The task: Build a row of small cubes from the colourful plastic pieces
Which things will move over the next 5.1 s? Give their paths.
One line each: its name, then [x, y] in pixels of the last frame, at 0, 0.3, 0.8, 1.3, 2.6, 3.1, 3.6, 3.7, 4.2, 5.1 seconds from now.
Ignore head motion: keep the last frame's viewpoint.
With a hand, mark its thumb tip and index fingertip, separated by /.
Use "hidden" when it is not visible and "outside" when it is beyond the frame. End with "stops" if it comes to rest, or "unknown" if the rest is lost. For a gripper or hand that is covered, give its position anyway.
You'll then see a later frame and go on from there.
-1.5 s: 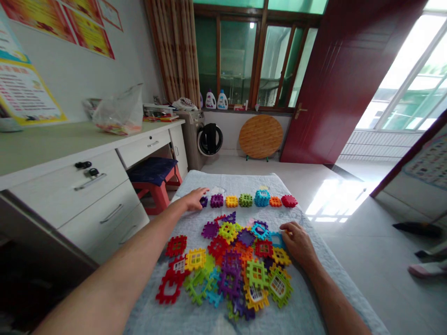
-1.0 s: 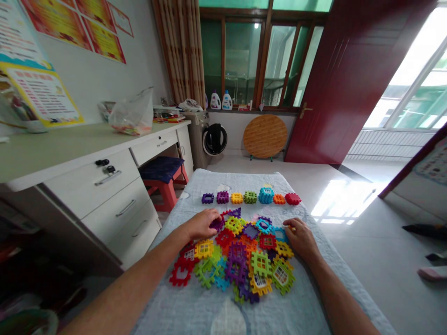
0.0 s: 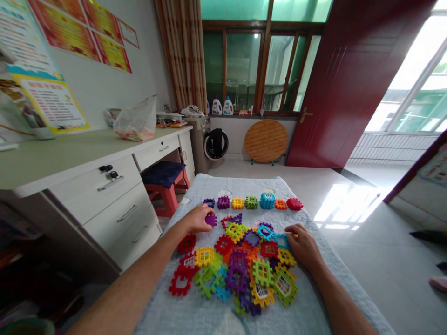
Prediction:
purple plastic piece: [210, 220] [225, 198] [224, 199] [223, 201] [215, 218] [224, 201] stops
left hand: [211, 227]/[214, 217] [224, 206]/[227, 197] [222, 204]/[226, 199] [223, 212]/[227, 197] [212, 225]/[218, 216] [220, 209]/[225, 199] [221, 211]/[229, 199] [222, 211]/[227, 201] [223, 207]/[227, 199] [224, 211]/[228, 196]

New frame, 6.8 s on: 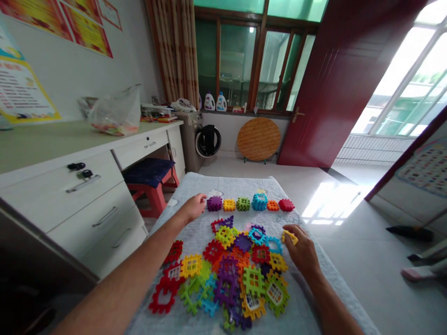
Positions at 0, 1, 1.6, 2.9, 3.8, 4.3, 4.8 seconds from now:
left hand: [204, 203]/[208, 198] [181, 217]/[184, 206] [171, 221]/[173, 212] stops
right hand: [287, 235]/[282, 230] [219, 206]/[215, 191] [212, 213]/[208, 196] [214, 214]/[212, 198] [210, 212]/[209, 198] [212, 212]/[211, 199] [208, 210]/[210, 199]

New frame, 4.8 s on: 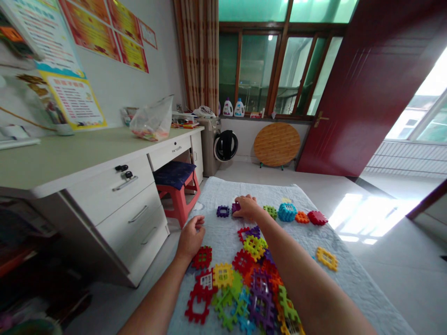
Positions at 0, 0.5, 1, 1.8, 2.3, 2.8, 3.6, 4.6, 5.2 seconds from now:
small red plastic piece: [243, 234] [243, 234] [243, 234] [243, 234] [243, 234] [243, 234] hidden [247, 233] [204, 251]
left hand: [202, 227]/[204, 218] [203, 227]/[205, 218] [202, 227]/[205, 220] [203, 228]/[206, 221] [202, 227]/[204, 221] [205, 228]/[207, 222] [254, 239]/[256, 232] [248, 245]/[249, 232] [200, 270]/[213, 248]
right hand: [234, 216]/[236, 205] [263, 215]/[261, 207] [289, 252]/[282, 246] [292, 249]/[285, 245] stops

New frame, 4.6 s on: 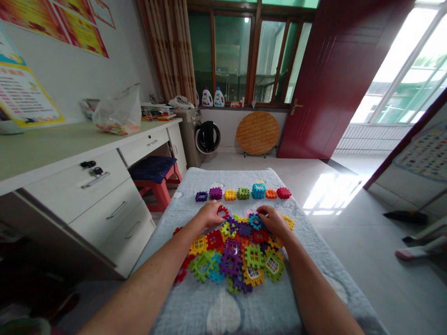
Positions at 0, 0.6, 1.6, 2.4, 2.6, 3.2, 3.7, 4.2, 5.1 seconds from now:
small red plastic piece: [223, 212] [181, 231] [203, 213] [209, 215] [211, 211] [207, 209] [193, 213] [219, 212] [215, 214]
red square window piece: [177, 232] [180, 235] [205, 218] [209, 215] [213, 214] [207, 210] [193, 214] [218, 213] [215, 215]
left hand: [222, 220]/[223, 211] [176, 244]/[189, 227] [205, 223]/[207, 210] [207, 218]/[209, 219] [210, 210]/[215, 212] [206, 217]/[208, 207] [193, 222]/[197, 211] [219, 221]/[220, 210] [181, 213]/[183, 208]
right hand: [261, 216]/[256, 214] [260, 217]/[256, 215] [260, 217]/[256, 216] [260, 218]/[256, 215] [260, 218]/[256, 216] [260, 218]/[255, 216] [260, 217]/[256, 216] [260, 218]/[255, 216] [217, 225]/[216, 212]

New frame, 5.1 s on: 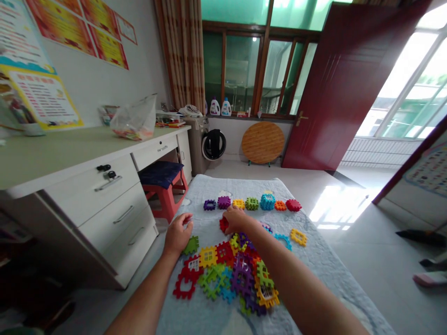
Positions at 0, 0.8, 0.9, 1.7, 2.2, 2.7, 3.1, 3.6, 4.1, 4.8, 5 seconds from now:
small red plastic piece: [224, 224] [293, 193] [295, 196] [292, 202] stops
red square window piece: [224, 225] [293, 193] [295, 197] [292, 203] stops
light blue square frame piece: [283, 242] [283, 242] [283, 242] [283, 242] [283, 242] [283, 242] [283, 242] [282, 236] [284, 226] [278, 231] [274, 232]
right hand: [227, 236]/[225, 222] [293, 200]/[289, 191] [297, 203]/[293, 195] [297, 212]/[289, 197] [301, 212]/[300, 202] [296, 237]/[291, 222] [293, 235]/[287, 222] [284, 241]/[279, 231] [283, 229]/[283, 228] [275, 238]/[274, 224] [270, 237]/[269, 225]

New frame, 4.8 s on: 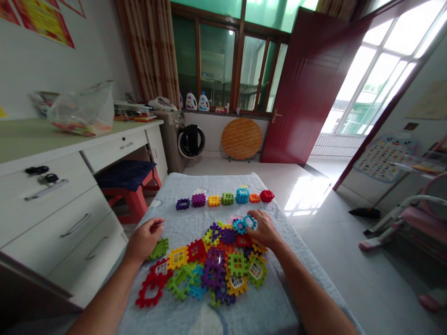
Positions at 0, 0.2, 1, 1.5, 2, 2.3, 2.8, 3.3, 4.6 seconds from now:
light blue square frame piece: [250, 222] [246, 223] [244, 218] [242, 190] stops
light blue round piece: [240, 226] [239, 224] [241, 220] [241, 191] stops
right hand: [247, 229]/[247, 216] [242, 229]/[242, 217] [244, 226]/[240, 208] [247, 195]/[240, 178] [246, 197]/[238, 181] [245, 196]/[236, 181] [259, 204]/[257, 193] [264, 227]/[260, 213] [262, 228]/[258, 214]

